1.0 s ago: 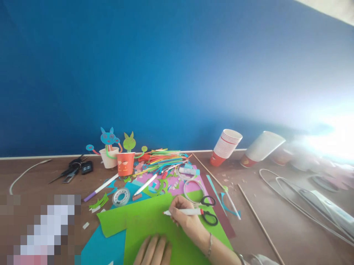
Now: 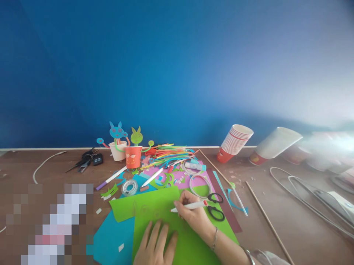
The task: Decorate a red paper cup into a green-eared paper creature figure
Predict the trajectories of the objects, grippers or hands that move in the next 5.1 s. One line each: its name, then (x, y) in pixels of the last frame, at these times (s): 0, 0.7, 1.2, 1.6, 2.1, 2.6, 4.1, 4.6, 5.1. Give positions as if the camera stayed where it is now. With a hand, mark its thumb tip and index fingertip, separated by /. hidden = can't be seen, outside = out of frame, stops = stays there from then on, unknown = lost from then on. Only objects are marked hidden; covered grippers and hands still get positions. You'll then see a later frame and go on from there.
white marker with red end: (190, 207) (191, 203) (197, 197) (193, 200) (194, 200) (190, 203) (187, 205) stops
left hand: (167, 245)/(175, 234) (161, 224)/(164, 214) (154, 217)/(167, 209) (144, 220)/(168, 208) (149, 218)/(167, 207) (149, 216)/(167, 208) (149, 215)/(167, 205) (150, 214)/(166, 201) (151, 214)/(167, 201)
right hand: (173, 202)/(181, 208) (176, 195)/(183, 203) (185, 186)/(187, 195) (178, 192)/(184, 200) (179, 193)/(185, 200) (176, 199)/(183, 203) (175, 203)/(181, 207) stops

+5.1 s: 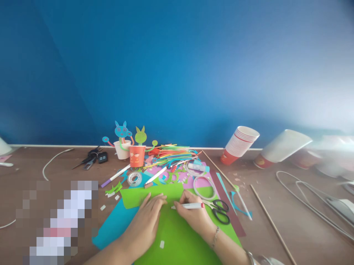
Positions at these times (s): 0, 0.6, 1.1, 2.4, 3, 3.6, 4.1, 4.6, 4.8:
white marker with red end: (189, 206) (189, 206) (191, 207) (189, 207) (188, 207) (200, 204) (197, 206) stops
left hand: (153, 213)/(169, 201) (153, 213)/(168, 203) (153, 213)/(168, 203) (152, 214)/(169, 202) (152, 214)/(169, 201) (165, 228)/(174, 222) (163, 225)/(175, 221) stops
right hand: (176, 203)/(183, 208) (178, 202)/(184, 206) (181, 203)/(185, 206) (179, 206)/(184, 209) (177, 204)/(183, 208) (185, 198)/(194, 203) (185, 201)/(191, 207) stops

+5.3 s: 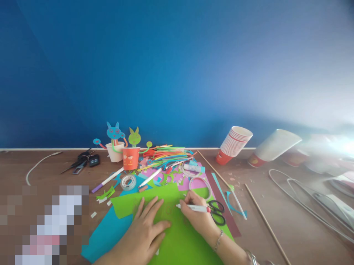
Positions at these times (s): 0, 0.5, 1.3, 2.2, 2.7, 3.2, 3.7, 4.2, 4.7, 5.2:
white marker with red end: (194, 208) (196, 209) (194, 209) (198, 204) (188, 211) (187, 211) (187, 213) (188, 210) (187, 209) (189, 207)
right hand: (182, 202)/(189, 208) (185, 204)/(190, 208) (182, 205)/(189, 210) (182, 196)/(188, 204) (175, 206)/(182, 211) (174, 207)/(181, 211) (174, 208)/(181, 212) (175, 205)/(181, 210) stops

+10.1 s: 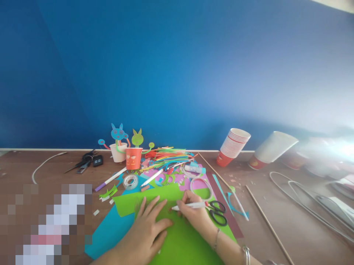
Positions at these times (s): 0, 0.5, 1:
left hand: (160, 229)/(172, 224) (164, 233)/(175, 219) (165, 235)/(175, 220)

